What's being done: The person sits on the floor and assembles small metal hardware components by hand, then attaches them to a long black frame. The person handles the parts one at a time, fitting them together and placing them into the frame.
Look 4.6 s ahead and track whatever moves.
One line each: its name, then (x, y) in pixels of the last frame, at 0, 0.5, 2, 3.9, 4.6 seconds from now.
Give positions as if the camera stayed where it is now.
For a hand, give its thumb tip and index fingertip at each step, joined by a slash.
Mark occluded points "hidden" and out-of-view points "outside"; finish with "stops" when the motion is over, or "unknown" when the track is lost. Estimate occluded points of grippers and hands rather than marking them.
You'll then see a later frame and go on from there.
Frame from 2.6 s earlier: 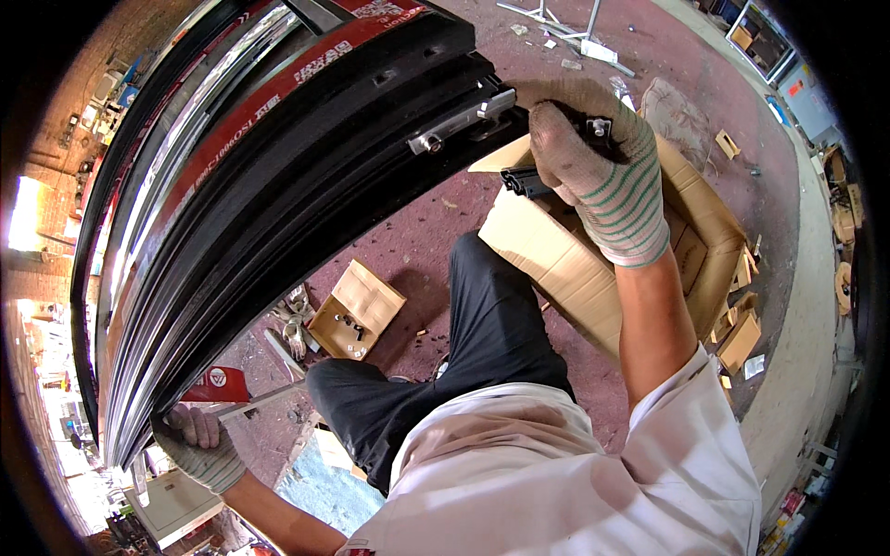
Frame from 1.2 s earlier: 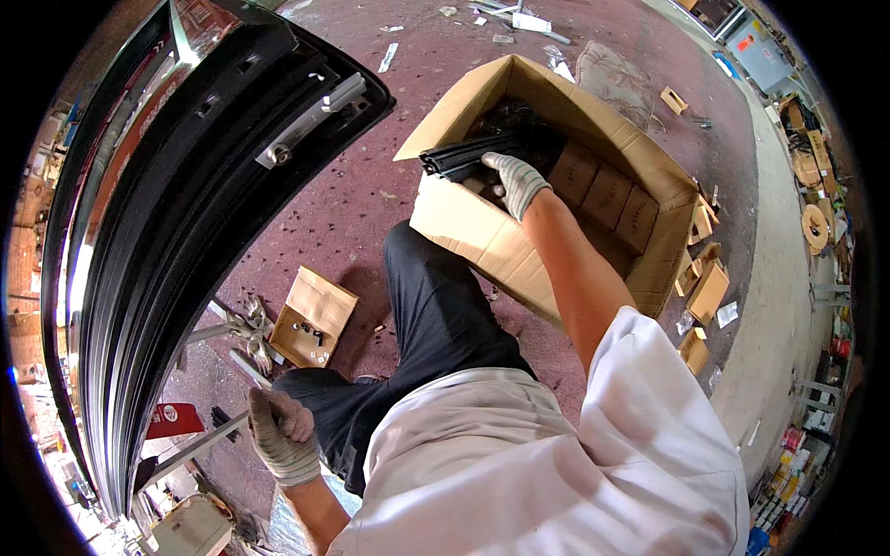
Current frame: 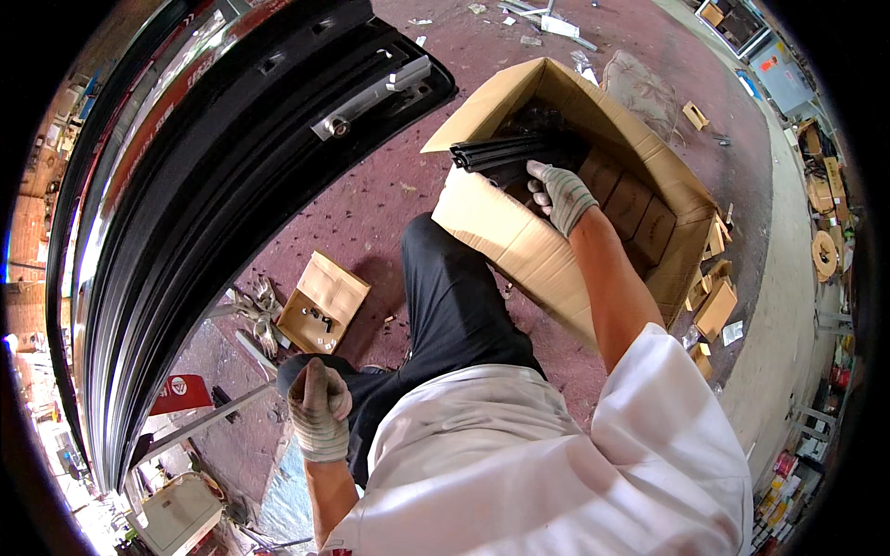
long black plastic strip: hidden (550, 178) (613, 116) (547, 18) (538, 16)
left hand: (309, 359)/(331, 386) (329, 357)/(346, 382) (332, 327)/(370, 358) (347, 159)/(381, 164) (346, 141)/(387, 177)
right hand: (528, 162)/(534, 173) (549, 173)/(551, 183) (595, 115)/(537, 132) (497, 44)/(497, 43) (468, 75)/(488, 42)

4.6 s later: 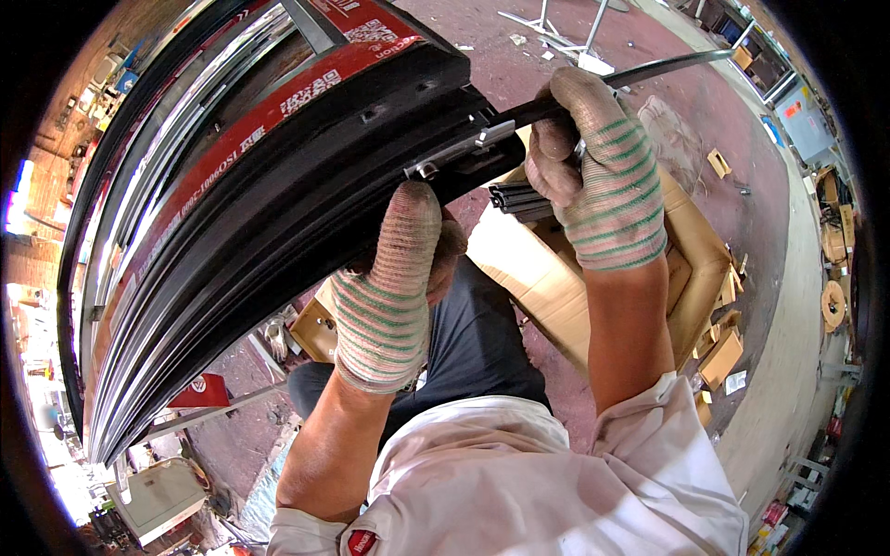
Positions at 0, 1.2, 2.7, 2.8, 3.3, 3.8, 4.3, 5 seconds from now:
long black plastic strip: (601, 86) (583, 100) (526, 119) stops
silver metal slider bracket: (462, 149) (428, 173) (156, 396) stops
silver metal slider bracket: hidden hidden (575, 191) (573, 197) (557, 234) (548, 243) (541, 246) (526, 250)
left hand: (418, 183)/(446, 221) (426, 191)/(439, 217) (456, 221)/(453, 267) (475, 241)/(475, 276) (523, 279)/(512, 287) (534, 285)/(514, 277) (533, 283)/(524, 278) (501, 285)/(491, 302)
right hand: (530, 133)/(550, 102) (569, 86)/(565, 128) (605, 134)/(537, 133) (605, 144)/(533, 147) (598, 172)/(533, 158) (590, 170)/(518, 159) (575, 185)/(527, 173) (578, 214)/(531, 198)

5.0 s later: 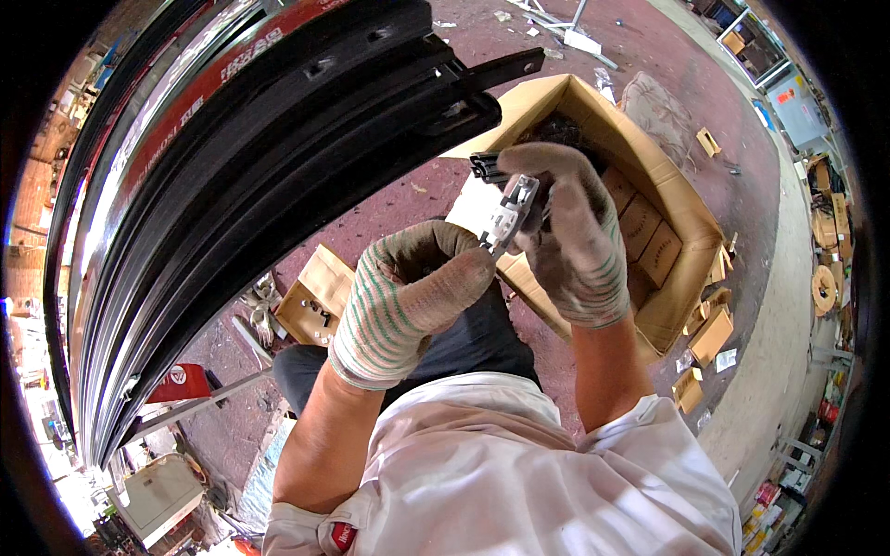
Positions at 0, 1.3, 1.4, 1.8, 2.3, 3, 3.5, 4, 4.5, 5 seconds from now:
long black plastic strip: hidden hidden hidden hidden hidden hidden hidden (587, 159) (590, 134) (623, 158)
silver metal slider bracket: (509, 215) (553, 61) (554, 61) (491, 87) (404, 132) (426, 117) stops
left hand: (482, 254)/(472, 273) (298, 215)/(350, 209) (304, 215)/(358, 216) (314, 223)/(366, 230) (311, 211)/(366, 225) (316, 221)/(351, 207) (333, 203)/(377, 196) (304, 204)/(360, 213) (460, 220)/(473, 251) (437, 206)/(466, 273)
right hand: (565, 175)/(513, 160) (610, 43)/(575, 36) (609, 41)/(579, 33) (538, 55)/(523, 61) (453, 76)/(456, 92) (545, 160)/(545, 179) (544, 182)/(549, 194) (581, 156)/(572, 154) (573, 147)/(571, 119) (597, 170)/(571, 149)

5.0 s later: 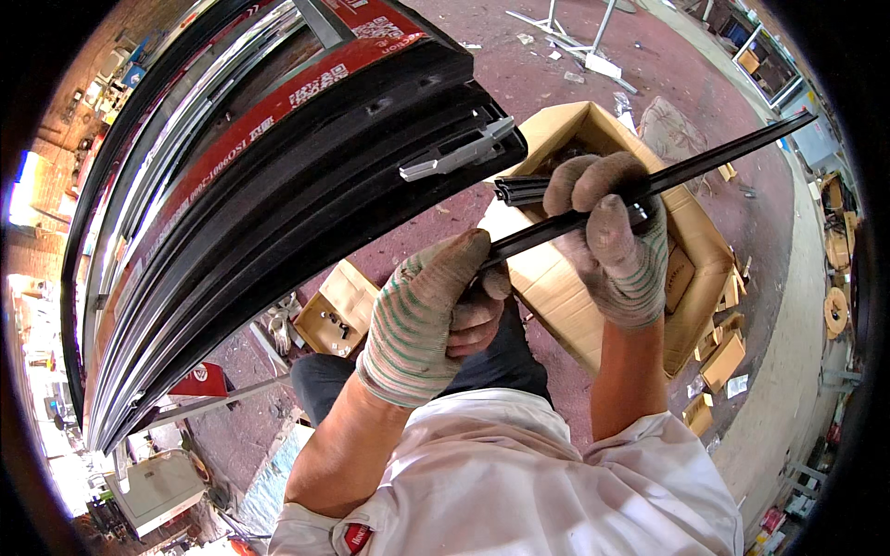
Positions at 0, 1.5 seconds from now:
long black plastic strip: (633, 190) (582, 79)
left hand: (465, 230)/(489, 292) (429, 191)/(455, 202)
right hand: (609, 202)/(587, 181) (583, 84)/(545, 90)

